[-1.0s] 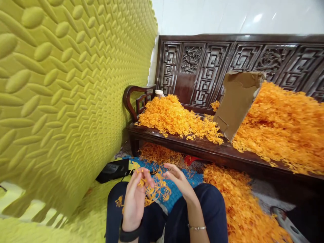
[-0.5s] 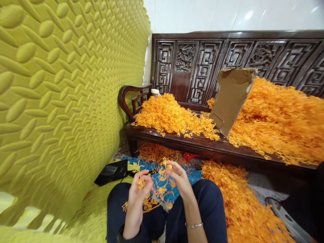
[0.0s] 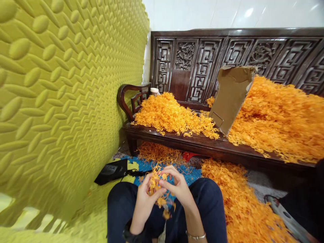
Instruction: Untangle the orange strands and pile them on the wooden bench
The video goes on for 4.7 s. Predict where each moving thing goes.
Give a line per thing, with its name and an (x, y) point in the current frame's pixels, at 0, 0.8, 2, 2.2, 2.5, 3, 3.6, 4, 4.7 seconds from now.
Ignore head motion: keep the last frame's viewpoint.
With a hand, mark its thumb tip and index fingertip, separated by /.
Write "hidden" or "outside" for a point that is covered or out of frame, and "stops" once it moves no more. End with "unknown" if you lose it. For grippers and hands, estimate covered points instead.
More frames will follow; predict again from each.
tangled bunch of orange plastic strands: (157, 186) (160, 191) (167, 193) (168, 195) (173, 194) (154, 195) (154, 188) (158, 192) (161, 196)
left hand: (164, 187)/(158, 177) (165, 187)/(159, 188) (175, 190)/(169, 191) (173, 191)/(171, 193) (175, 194)/(172, 189) (158, 188)/(157, 190) (161, 181)/(156, 183) (163, 185)/(160, 182) (166, 191)/(158, 189)
right hand: (161, 181)/(160, 175) (164, 178)/(166, 180) (172, 180)/(173, 180) (174, 179)/(176, 180) (181, 174)/(182, 176) (196, 104)/(198, 100) (152, 169)/(150, 166) (162, 174)/(164, 166) (165, 180)/(169, 178)

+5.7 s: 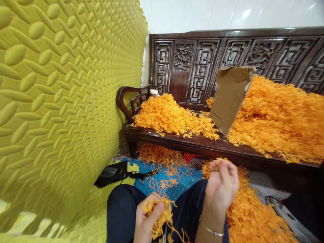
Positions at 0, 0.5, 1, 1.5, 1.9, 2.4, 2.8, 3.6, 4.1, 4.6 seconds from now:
tangled bunch of orange plastic strands: (161, 213) (152, 194) (152, 187) (152, 191) (158, 201) (157, 200) (167, 206) (152, 193) (152, 189) (159, 206)
left hand: (162, 200)/(161, 212) (141, 188)/(147, 179) (146, 188)/(149, 173) (159, 192)/(155, 174) (160, 188)/(161, 182) (163, 189)/(161, 191) (172, 192)/(171, 199) (139, 176)/(145, 167) (140, 179)/(146, 171) (153, 184)/(159, 186)
right hand: (221, 165)/(223, 166) (174, 117)/(180, 108) (159, 181)/(156, 170) (159, 188)/(160, 182) (166, 183)/(165, 186) (163, 187)/(165, 189) (175, 182)/(176, 187) (173, 118)/(177, 112) (161, 177)/(160, 174) (167, 187)/(169, 183)

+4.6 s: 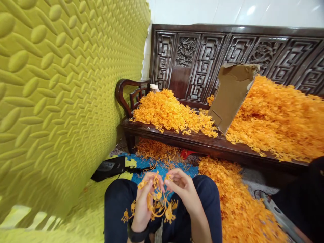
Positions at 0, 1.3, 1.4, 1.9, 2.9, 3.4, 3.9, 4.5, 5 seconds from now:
tangled bunch of orange plastic strands: (158, 200) (152, 190) (151, 182) (146, 177) (173, 198) (178, 204) (165, 210) (146, 188) (145, 181)
left hand: (153, 179)/(158, 181) (138, 176)/(145, 168) (133, 168)/(142, 159) (143, 167)/(142, 158) (181, 194)/(178, 201) (188, 206)/(184, 211) (175, 208)/(171, 216) (132, 171)/(141, 164) (126, 171)/(139, 156)
right hand: (166, 182)/(168, 179) (180, 103)/(188, 94) (173, 120)/(176, 115) (160, 174)/(162, 171) (185, 179)/(188, 182) (196, 186)/(198, 189) (236, 182)/(243, 189) (176, 114)/(176, 111) (161, 177)/(158, 172)

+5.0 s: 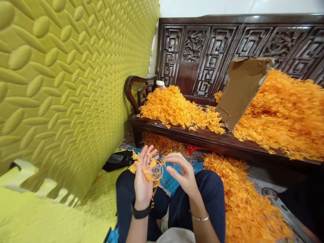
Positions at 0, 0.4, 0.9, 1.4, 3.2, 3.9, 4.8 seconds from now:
tangled bunch of orange plastic strands: (153, 169) (154, 181) (174, 193) (218, 199) (186, 162) (163, 167) (160, 130)
left hand: (135, 160)/(147, 147) (150, 168)/(156, 159) (173, 182)/(166, 169) (224, 192)/(212, 182) (194, 161)/(188, 168) (160, 149)/(161, 156) (151, 112)/(156, 111)
right hand: (168, 167)/(165, 162) (155, 173)/(152, 170) (177, 178)/(175, 171) (221, 188)/(221, 186) (193, 155)/(193, 160) (207, 119)/(211, 118) (168, 128)/(168, 127)

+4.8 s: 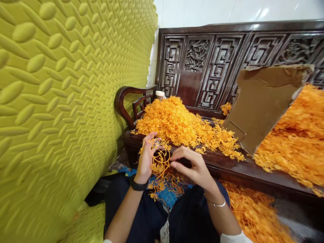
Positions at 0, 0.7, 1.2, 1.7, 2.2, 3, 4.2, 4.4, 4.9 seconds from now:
tangled bunch of orange plastic strands: (159, 165) (165, 154) (176, 174) (180, 179) (173, 174) (167, 162) (186, 184) (186, 186) (180, 172)
small orange plastic piece: hidden hidden hidden hidden hidden hidden (208, 163) (211, 166) (234, 129)
left hand: (147, 138)/(154, 133) (135, 159)/(153, 141) (175, 169)/(176, 165) (186, 172)/(182, 185) (167, 160)/(169, 170) (164, 158)/(163, 157) (184, 181)/(188, 190) (184, 184)/(188, 194) (165, 157)/(167, 162)
right hand: (172, 165)/(171, 163) (175, 156)/(175, 156) (175, 168)/(167, 168) (191, 167)/(190, 167) (259, 157)/(280, 161) (170, 166)/(169, 155) (212, 159)/(211, 164) (211, 159)/(212, 164) (236, 131)/(244, 132)

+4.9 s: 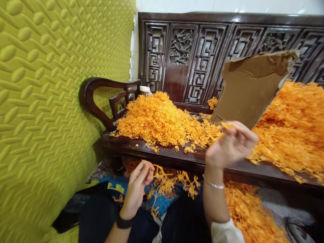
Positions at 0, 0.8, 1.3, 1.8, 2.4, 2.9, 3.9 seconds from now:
tangled bunch of orange plastic strands: (167, 181) (140, 182) (183, 178) (176, 170) (158, 184) (138, 174) (152, 175)
left hand: (148, 164)/(151, 170) (123, 159)/(127, 160) (120, 162)/(137, 154) (145, 172)/(156, 166) (139, 185)/(137, 158) (138, 168)/(140, 167) (150, 166)/(154, 164)
right hand: (229, 127)/(238, 128) (142, 181)/(141, 171) (166, 156)/(166, 159) (192, 147)/(188, 152) (168, 210)/(169, 219) (180, 156)/(173, 164) (257, 145)/(273, 147)

